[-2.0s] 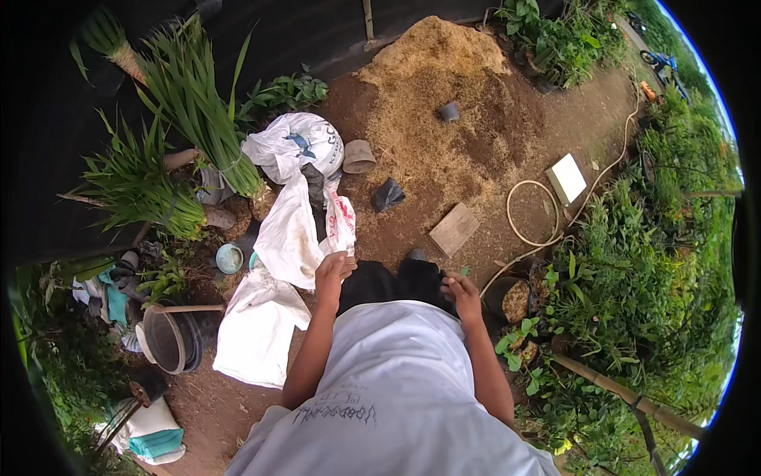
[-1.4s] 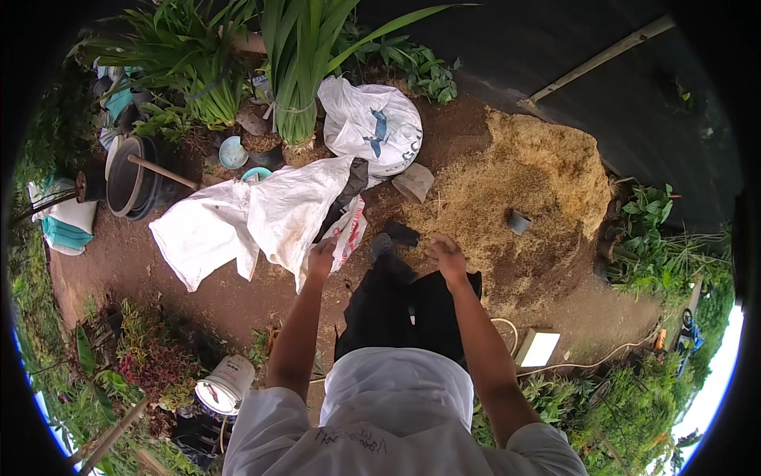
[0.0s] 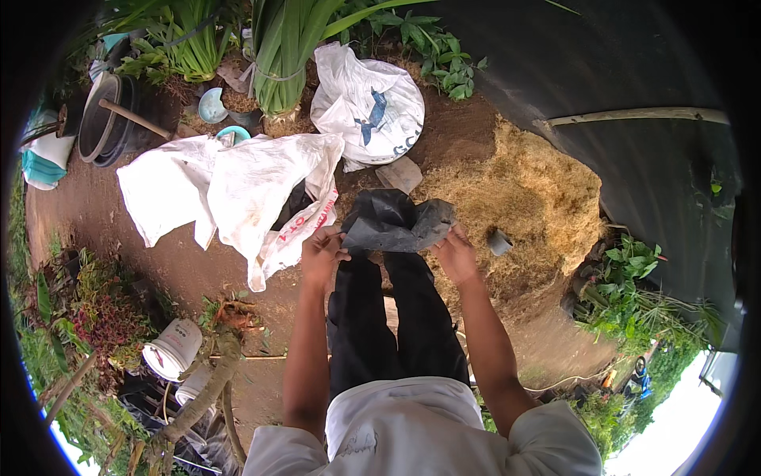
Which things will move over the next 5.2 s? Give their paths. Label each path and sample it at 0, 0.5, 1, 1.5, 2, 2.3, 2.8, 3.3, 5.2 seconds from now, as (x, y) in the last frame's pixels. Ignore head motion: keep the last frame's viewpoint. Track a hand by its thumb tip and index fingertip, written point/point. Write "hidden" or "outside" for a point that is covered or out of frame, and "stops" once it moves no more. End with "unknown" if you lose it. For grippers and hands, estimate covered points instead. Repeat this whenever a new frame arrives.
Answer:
black plastic planter bag: (396, 221) (399, 237) (426, 258) (453, 270) (438, 239) (441, 229) (440, 220) (440, 220) (452, 220)
black plastic planter bag: (377, 227) (377, 227) (377, 227) (377, 227) (377, 227) (372, 228) (416, 224) (341, 215) (270, 192)
left hand: (339, 236)/(343, 229) (374, 265)/(374, 256) (384, 256)/(375, 244) (431, 274)/(422, 275) (407, 230)/(398, 223) (373, 232)/(372, 220) (401, 211)/(403, 206) (326, 233)/(320, 222) (444, 220)/(450, 218)
right hand: (446, 228)/(440, 217) (409, 252)/(426, 236) (457, 290)/(463, 283) (475, 276)/(479, 274) (458, 232)/(456, 229) (457, 220)/(457, 215) (436, 237)/(438, 217) (362, 212)/(353, 202) (462, 208)/(470, 205)

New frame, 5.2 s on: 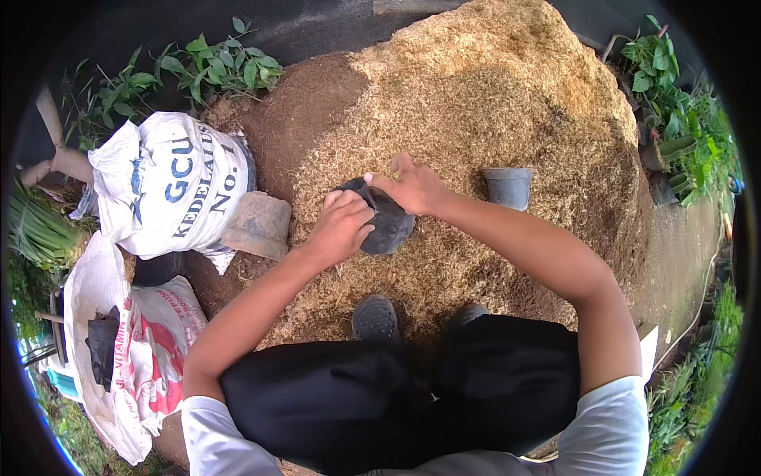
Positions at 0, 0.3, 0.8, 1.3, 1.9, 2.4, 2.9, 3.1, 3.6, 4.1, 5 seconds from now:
black plastic planter bag: (380, 218) (396, 220) (391, 229) (393, 246) (393, 243) (409, 255) stops
small gray plastic pot: (508, 188) (508, 188) (508, 188) (508, 188) (508, 188) (508, 188) (538, 133) (527, 144) (477, 168) (502, 164) (477, 177)
left hand: (366, 229)/(371, 216) (373, 259)/(392, 246) (367, 265)/(377, 258) (358, 260)/(362, 261) (353, 258)/(359, 257) (396, 213)/(422, 201) (435, 188)/(410, 151) (443, 185)/(412, 155) (446, 153)/(427, 141) (433, 162)/(420, 146) (467, 174)/(447, 152)
right hand: (372, 182)/(397, 170) (431, 204)/(426, 180) (413, 241)/(403, 229) (425, 270)/(421, 269) (414, 257)/(393, 255) (519, 154)/(532, 172) (523, 156)/(543, 120) (511, 165)/(526, 130) (459, 190)/(473, 151) (508, 178)/(526, 157) (482, 185)/(492, 164)

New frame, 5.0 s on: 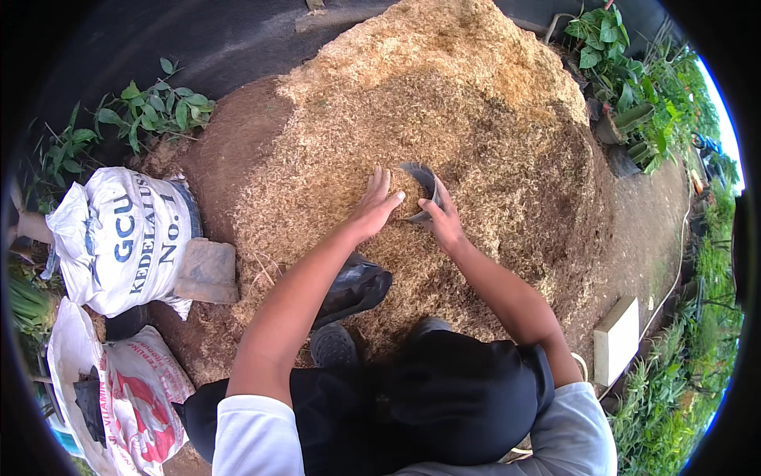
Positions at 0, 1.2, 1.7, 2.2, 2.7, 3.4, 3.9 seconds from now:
black plastic planter bag: (354, 289) (327, 264) (329, 261) (328, 265) (331, 266) (350, 270) (350, 270)
small gray plastic pot: (414, 193) (357, 222) (351, 231) (343, 236) (343, 242) (477, 121) (412, 173)
left hand: (402, 192)/(381, 171) (306, 239)/(299, 249) (303, 232)/(305, 256) (300, 234)/(302, 252) (301, 242)/(299, 247) (351, 207)/(341, 179) (383, 167)/(360, 153)
right hand: (421, 200)/(430, 175) (377, 231)/(383, 180) (359, 263)/(342, 209) (373, 273)/(335, 241) (381, 275)/(340, 253) (460, 144)/(482, 110) (402, 201)/(414, 161)

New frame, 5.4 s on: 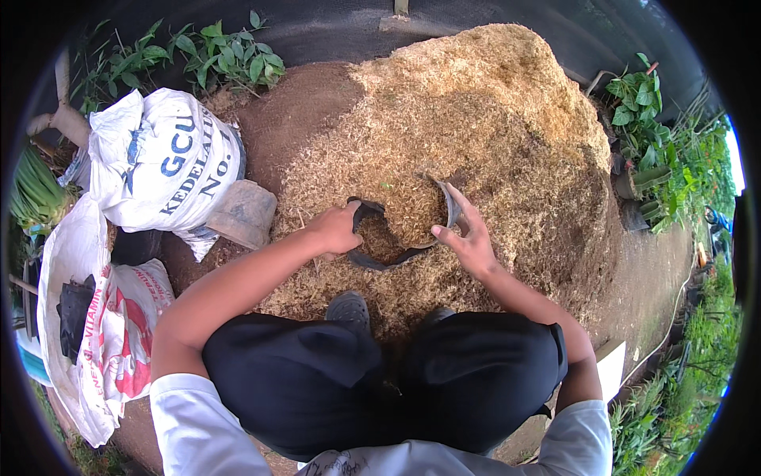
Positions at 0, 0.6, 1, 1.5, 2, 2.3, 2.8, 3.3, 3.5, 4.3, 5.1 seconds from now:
small gray plastic pot: (428, 211) (404, 213) (396, 214) (391, 219) (445, 187) (493, 171) (466, 145) (434, 174) (432, 178) (446, 203) (407, 219)
left hand: (356, 240)/(358, 205) (355, 245)/(358, 197) (356, 247)/(358, 195) (357, 245)/(354, 191) (357, 235)/(369, 180) (371, 210)/(374, 179) (383, 195)/(363, 156) (406, 197)/(390, 158) (419, 177)/(408, 148) (370, 235)/(344, 226) (359, 235)/(356, 250)
right hand: (432, 228)/(449, 186) (408, 255)/(402, 212) (409, 257)/(393, 219) (414, 258)/(396, 220) (459, 204)/(474, 176) (497, 177)/(513, 169) (455, 170)/(466, 137) (420, 195)/(438, 161) (425, 181)/(438, 168) (455, 214)/(466, 184) (412, 256)/(407, 212)

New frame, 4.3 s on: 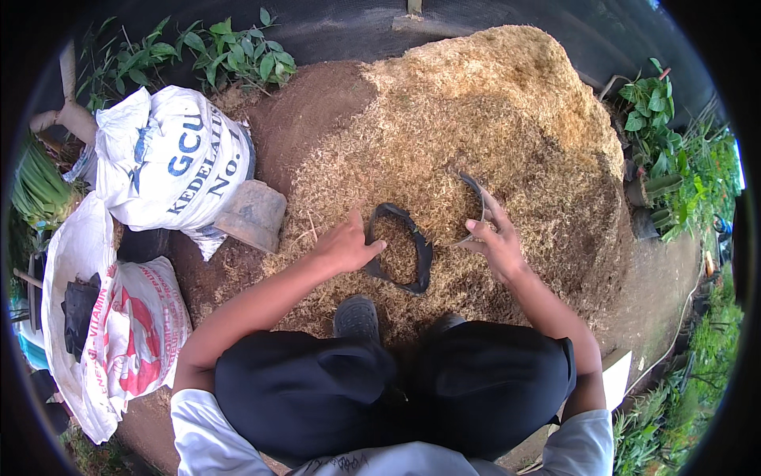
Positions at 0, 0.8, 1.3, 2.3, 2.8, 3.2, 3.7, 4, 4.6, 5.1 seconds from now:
small gray plastic pot: (459, 209) (418, 230) (421, 224) (439, 210) (494, 206) (456, 203) (427, 185) (438, 180) (431, 216) (417, 224)
left hand: (381, 239)/(355, 229) (370, 239)/(366, 254) (370, 237)/(367, 251) (374, 235)/(363, 242) (358, 189)/(355, 193) (385, 214)/(372, 192) (411, 192)/(405, 175) (402, 175)/(404, 170) (378, 261)/(370, 222) (368, 260)/(358, 210)
right hand: (468, 221)/(480, 190) (423, 262)/(420, 218) (426, 264)/(417, 221) (441, 251)/(448, 204) (499, 208)/(506, 201) (439, 223)/(461, 193) (420, 189)/(437, 179) (444, 190)/(459, 177) (430, 252)/(444, 198) (422, 262)/(417, 217)

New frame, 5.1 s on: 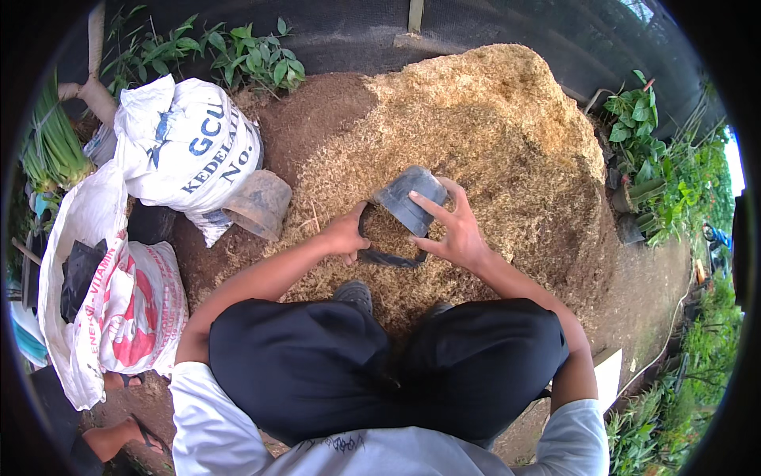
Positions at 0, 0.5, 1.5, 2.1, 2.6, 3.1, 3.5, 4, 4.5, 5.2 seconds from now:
black plastic planter bag: (390, 234) (394, 234) (388, 235) (386, 230) (359, 245) (358, 245) (365, 237) (369, 230) (377, 229) (366, 232)
small gray plastic pot: (411, 200) (414, 193) (470, 193) (459, 192) stops
left hand: (366, 244)/(358, 201) (374, 244)/(362, 202) (361, 251)/(355, 199) (360, 248)/(352, 191) (321, 266)/(308, 222) (328, 236)/(317, 217) (335, 212)/(324, 230) (338, 216)/(326, 226) (341, 213)/(333, 211) (377, 157)/(378, 158)
right hand: (415, 243)/(412, 198) (416, 243)/(413, 194) (476, 202)/(477, 210) (410, 224)/(419, 235) (395, 227)/(396, 233) (391, 256)/(389, 238) (392, 261)/(393, 256) (408, 237)/(408, 231) (435, 224)/(433, 208) (475, 212)/(475, 207)

